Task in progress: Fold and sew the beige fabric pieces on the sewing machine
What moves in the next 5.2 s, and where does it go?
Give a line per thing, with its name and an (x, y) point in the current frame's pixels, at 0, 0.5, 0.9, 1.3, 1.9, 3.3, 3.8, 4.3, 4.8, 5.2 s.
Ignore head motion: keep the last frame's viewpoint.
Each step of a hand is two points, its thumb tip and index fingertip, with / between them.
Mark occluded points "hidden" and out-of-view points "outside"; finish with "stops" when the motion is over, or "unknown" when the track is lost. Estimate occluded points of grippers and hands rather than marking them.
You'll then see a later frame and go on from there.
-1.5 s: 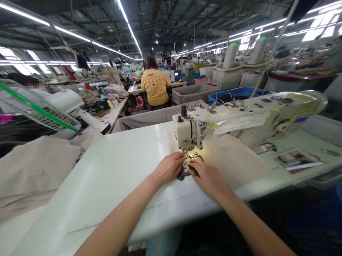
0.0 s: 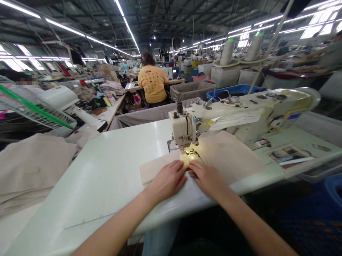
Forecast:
beige fabric piece: (162, 166) (161, 154) (160, 153) (160, 152) (158, 158) (166, 179) (166, 174) stops
black thread snips: (193, 173) (190, 165) (191, 167) (190, 168) (194, 170) (198, 173) (195, 176) (190, 166) stops
left hand: (187, 177)/(189, 171) (182, 159)/(184, 157) (181, 159)/(185, 156) (181, 159)/(184, 156) (179, 165)/(183, 159) (152, 173)/(149, 174) (150, 173)/(144, 175) (157, 177)/(145, 176) (160, 181)/(144, 178) (160, 180)/(145, 177)
right hand: (192, 173)/(187, 170) (188, 164)/(185, 162) (189, 167)/(184, 164) (189, 168)/(185, 164) (192, 169)/(188, 166) (198, 172)/(192, 169) (197, 177)/(185, 173) (183, 170)/(182, 158) (186, 175)/(182, 154) (186, 175)/(183, 155)

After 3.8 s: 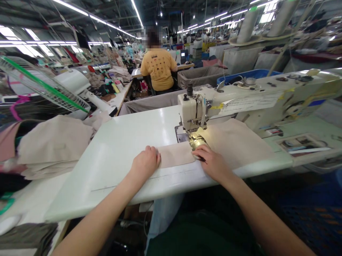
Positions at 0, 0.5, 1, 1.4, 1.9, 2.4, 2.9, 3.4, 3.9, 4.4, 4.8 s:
beige fabric piece: (172, 155) (171, 155) (173, 154) (173, 154) (173, 154) (167, 156) (171, 151) (170, 148) (170, 147) (170, 144) (168, 135)
black thread snips: (199, 158) (196, 149) (196, 150) (196, 149) (195, 151) (196, 162) (199, 159) (198, 158) (197, 157) (199, 157) (195, 147)
left hand: (158, 153)/(152, 154) (164, 156)/(153, 156) (167, 160)/(153, 157) (167, 160)/(153, 156) (167, 160)/(152, 157) (176, 155)/(179, 150) (189, 150)/(191, 144) (188, 149)/(192, 143) (188, 148)/(192, 142) (191, 154)/(192, 154) (188, 142)/(189, 144)
right hand: (201, 159)/(190, 155) (189, 152)/(188, 142) (191, 157)/(188, 138) (191, 157)/(188, 139) (192, 158)/(188, 138) (195, 162)/(189, 163) (197, 158)/(193, 157) (196, 157)/(192, 157) (196, 156)/(193, 157) (200, 157)/(191, 152) (194, 146)/(190, 146)

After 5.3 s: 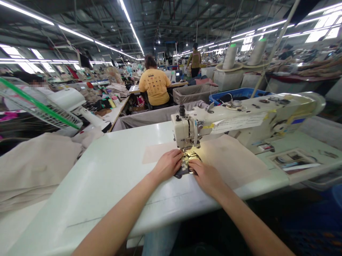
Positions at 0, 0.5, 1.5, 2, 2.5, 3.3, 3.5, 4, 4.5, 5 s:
beige fabric piece: (163, 153) (163, 152) (191, 189) (190, 189) (188, 186) (183, 168) (182, 164) (183, 163) (179, 164) (166, 160)
black thread snips: (193, 171) (193, 171) (195, 178) (193, 177) (193, 175) (191, 167) (199, 167) (202, 170) (201, 170) (206, 173)
left hand: (182, 160)/(185, 157) (181, 161)/(185, 156) (182, 168)/(184, 167) (181, 168)/(186, 166) (180, 167)/(186, 163) (183, 167)/(184, 168) (184, 173)/(188, 171) (185, 178)/(191, 171) (180, 179)/(185, 169) (172, 177)/(172, 173)
right hand: (194, 170)/(186, 166) (194, 170)/(186, 166) (191, 178)/(188, 175) (190, 177)/(188, 175) (189, 175)/(187, 173) (188, 168)/(185, 166) (196, 166)/(193, 166) (200, 169)/(196, 167) (200, 169)/(196, 167) (203, 171)/(199, 169)

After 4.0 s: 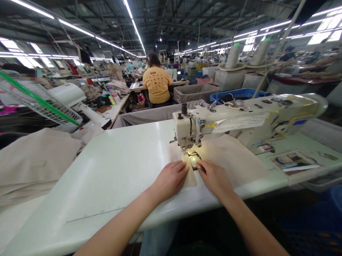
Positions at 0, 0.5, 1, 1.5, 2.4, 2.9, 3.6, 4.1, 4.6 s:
beige fabric piece: (183, 161) (179, 162) (167, 158) hidden hidden hidden hidden hidden hidden
beige fabric piece: (232, 159) (232, 159) (232, 159) (232, 159) (239, 156) (263, 166) (180, 186) (175, 178) (169, 179)
black thread snips: (201, 169) (201, 169) (206, 171) (233, 183) (233, 170) (231, 211) (236, 170) (209, 177) (202, 178)
left hand: (185, 176)/(191, 170) (180, 177)/(185, 167) (171, 175)/(172, 171) (168, 158)/(168, 151) (217, 191)/(224, 180) (202, 187)/(213, 172) (152, 196)/(159, 195) (153, 181)/(153, 190) (150, 181)/(148, 173)
right hand: (200, 167)/(196, 166) (200, 168)/(196, 165) (203, 170)/(198, 168) (226, 182)/(228, 183) (226, 167)/(226, 173) (224, 205)/(220, 208) (233, 170)/(223, 168) (198, 176)/(203, 170) (192, 178)/(193, 180)

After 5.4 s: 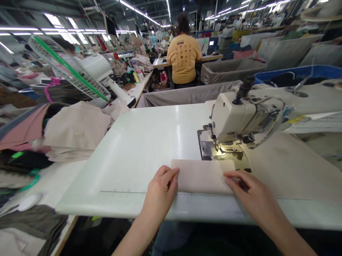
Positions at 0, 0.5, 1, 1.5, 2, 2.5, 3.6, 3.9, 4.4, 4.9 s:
beige fabric piece: (203, 176) (203, 176) (202, 174) (202, 173) (203, 174) (206, 152) (207, 142) (207, 140) (205, 132) (204, 130)
black thread snips: (243, 185) (242, 184) (245, 181) (243, 178) (238, 178) (225, 175) (221, 170) (223, 171) (221, 162) (223, 163)
left hand: (175, 175)/(181, 171) (174, 173)/(180, 170) (177, 170)/(181, 170) (178, 169)/(180, 169) (177, 170)/(181, 168) (208, 148)/(203, 137) (211, 142)/(210, 135) (214, 160)/(213, 161) (215, 157)/(216, 159) (212, 154)/(218, 150)
right hand: (226, 179)/(224, 179) (227, 178)/(225, 179) (231, 175)/(227, 176) (230, 173)/(227, 175) (232, 175)/(226, 176) (219, 174)/(220, 171) (219, 170)/(219, 169) (221, 171)/(217, 166) (220, 161)/(215, 156) (222, 163)/(215, 155)

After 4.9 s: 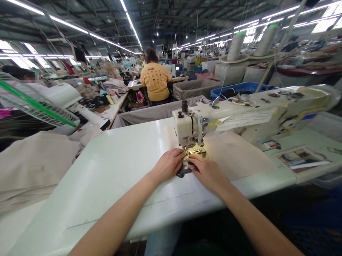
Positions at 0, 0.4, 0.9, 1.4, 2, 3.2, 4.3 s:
beige fabric piece: (174, 141) (174, 140) (173, 140) (168, 142) (164, 166) (165, 176) (164, 164)
black thread snips: (193, 166) (194, 166) (194, 166) (194, 166) (197, 172) (198, 173) (195, 170)
left hand: (183, 160)/(188, 155) (182, 161)/(186, 154) (182, 161)/(187, 154) (182, 160)/(183, 150) (185, 168)/(187, 166) (189, 166)/(190, 166) (190, 172)/(188, 170)
right hand: (191, 166)/(186, 160) (192, 166)/(187, 161) (193, 166)/(187, 161) (192, 166)/(187, 162) (192, 172)/(189, 167) (194, 173)/(190, 170) (193, 169)/(190, 166)

